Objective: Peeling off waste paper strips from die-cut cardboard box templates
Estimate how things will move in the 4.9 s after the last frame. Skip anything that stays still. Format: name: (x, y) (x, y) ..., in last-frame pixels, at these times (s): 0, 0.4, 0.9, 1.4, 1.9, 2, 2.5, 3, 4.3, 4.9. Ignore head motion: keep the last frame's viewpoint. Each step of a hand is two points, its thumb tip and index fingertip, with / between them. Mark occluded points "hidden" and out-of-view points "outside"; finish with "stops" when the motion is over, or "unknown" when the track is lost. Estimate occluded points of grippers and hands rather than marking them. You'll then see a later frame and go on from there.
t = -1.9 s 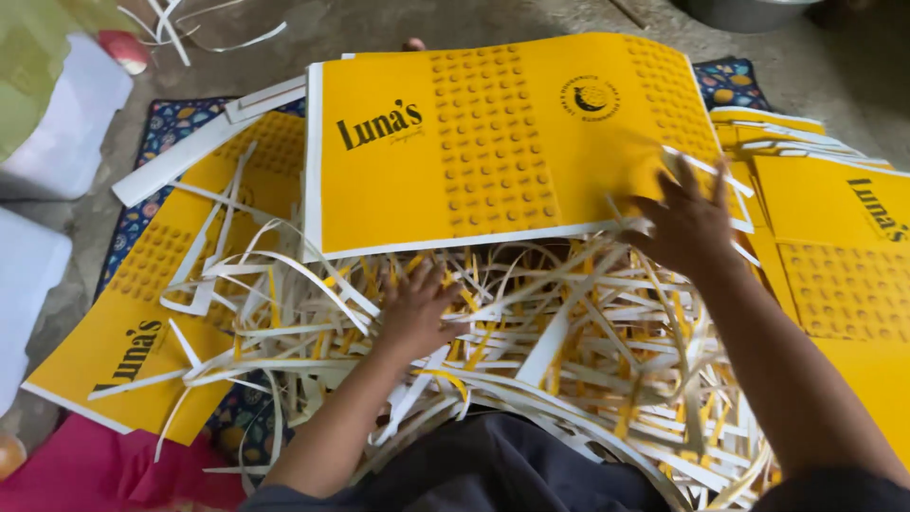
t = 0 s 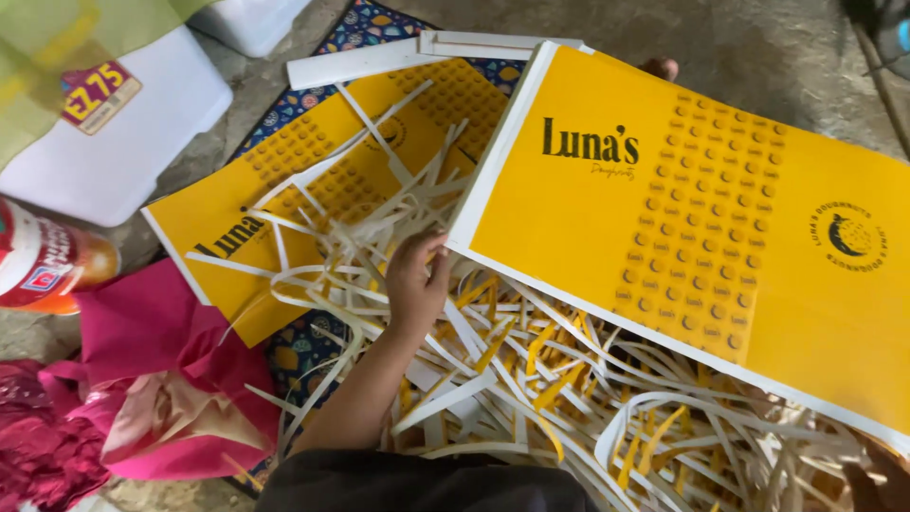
yellow Luna's box template: (697, 228) (713, 233) (709, 227) (715, 222) (778, 250) (756, 274) (741, 293) (741, 290) (758, 301) (751, 296)
white waste paper strip: hidden hidden hidden hidden hidden hidden (546, 340) (551, 327) (550, 309) (550, 320)
left hand: (437, 250)/(442, 238) (472, 264)/(496, 239) (460, 235)/(493, 232) (509, 213)/(485, 217) (564, 339)/(562, 334) (570, 482)/(595, 449) (510, 218)/(489, 179) (522, 215)/(519, 190) (494, 180)/(496, 183) (552, 307)/(531, 266)
right hand: (861, 455)/(874, 436) (763, 413)/(779, 370) (764, 392)/(755, 357) (748, 391)/(754, 345) outside outside (805, 349)/(792, 322) (664, 295)/(666, 260) (625, 249)/(644, 213) (633, 250)/(648, 215)

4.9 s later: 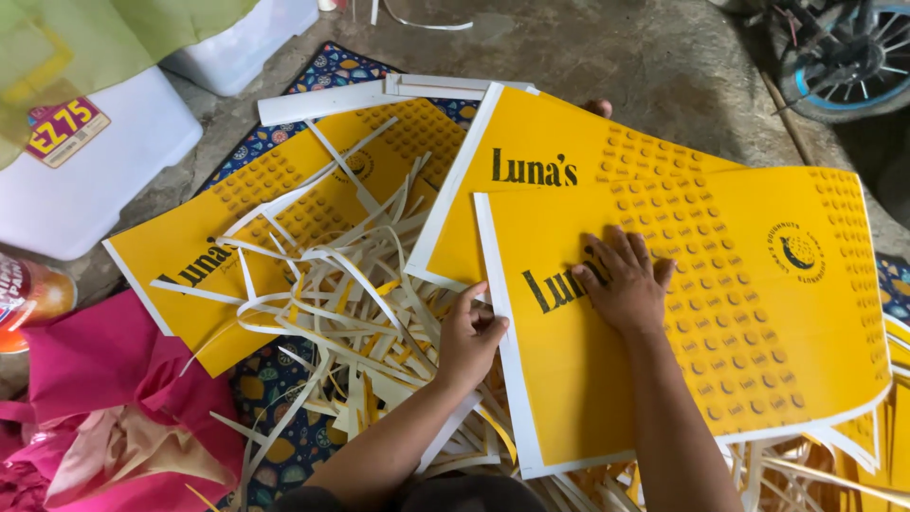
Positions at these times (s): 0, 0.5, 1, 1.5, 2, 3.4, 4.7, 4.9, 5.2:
yellow Luna's box template: (682, 306) (691, 306) (685, 301) (695, 278) (694, 272) (691, 272) (690, 282) (679, 293) (658, 277)
white waste paper strip: (505, 334) (488, 333) (505, 355) (504, 313) (506, 311) (496, 325) (626, 391) (633, 409) (624, 406)
left hand: (503, 320)/(484, 282) (494, 320)/(467, 294) (522, 384)/(511, 386) (509, 315)/(504, 319) (507, 312)/(502, 328) (517, 389)/(503, 366) (614, 318)/(621, 272) (585, 313)/(596, 269) (568, 275)/(565, 252)
right hand: (575, 266)/(587, 234) (576, 263)/(590, 233) (575, 263)/(585, 237) (584, 278)/(594, 250) (578, 277)/(591, 246) (620, 279)/(623, 257) (688, 407)/(652, 407) (691, 416)/(666, 427) (665, 414)/(647, 434)

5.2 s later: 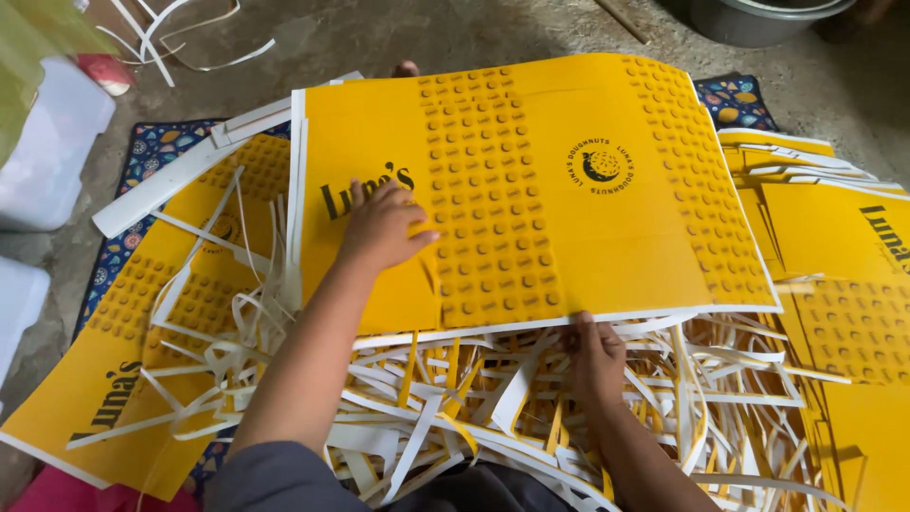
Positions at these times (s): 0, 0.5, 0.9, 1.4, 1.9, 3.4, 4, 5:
yellow Luna's box template: (519, 199) (519, 201) (520, 193) (448, 215) (444, 216) (439, 202) (435, 200) (442, 191)
white waste paper strip: (562, 321) (551, 335) (556, 336) (579, 359) (571, 369) (568, 375) (571, 369) (611, 320)
left hand: (440, 238)/(432, 217) (571, 232)/(555, 186) (571, 231)/(556, 184) (462, 230)/(464, 198) (597, 228)/(582, 182) (530, 276)/(547, 224) (532, 276)/(545, 227) (538, 272)/(551, 227)
right hand: (585, 313)/(578, 338) (550, 332)/(539, 348) (555, 338)/(535, 354) (615, 344)/(602, 342) (571, 363)/(565, 373) (601, 368)/(572, 375) (578, 349)/(573, 362) (610, 299)/(602, 323)

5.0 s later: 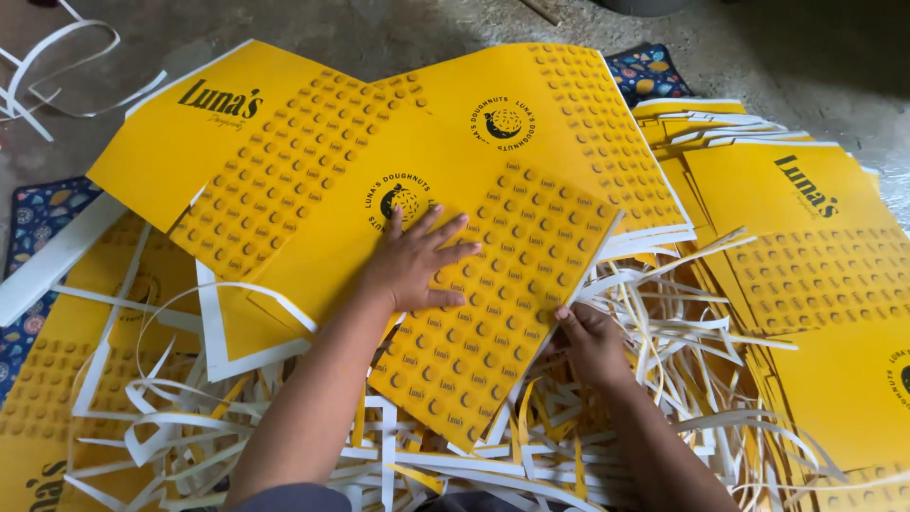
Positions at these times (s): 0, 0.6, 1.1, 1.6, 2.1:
yellow Luna's box template: (355, 228) (353, 224) (354, 224) (336, 265) (503, 258)
white waste paper strip: (557, 327) (574, 321) (625, 338) hidden hidden
left hand: (472, 296)/(480, 243) (471, 299)/(481, 245) (469, 298)/(480, 245) (508, 267)/(488, 216) (588, 330)/(587, 263)
right hand: (552, 306)/(549, 331) (586, 306)/(572, 325) (642, 313)/(633, 324) (585, 347)/(585, 323) (765, 370)/(759, 367)

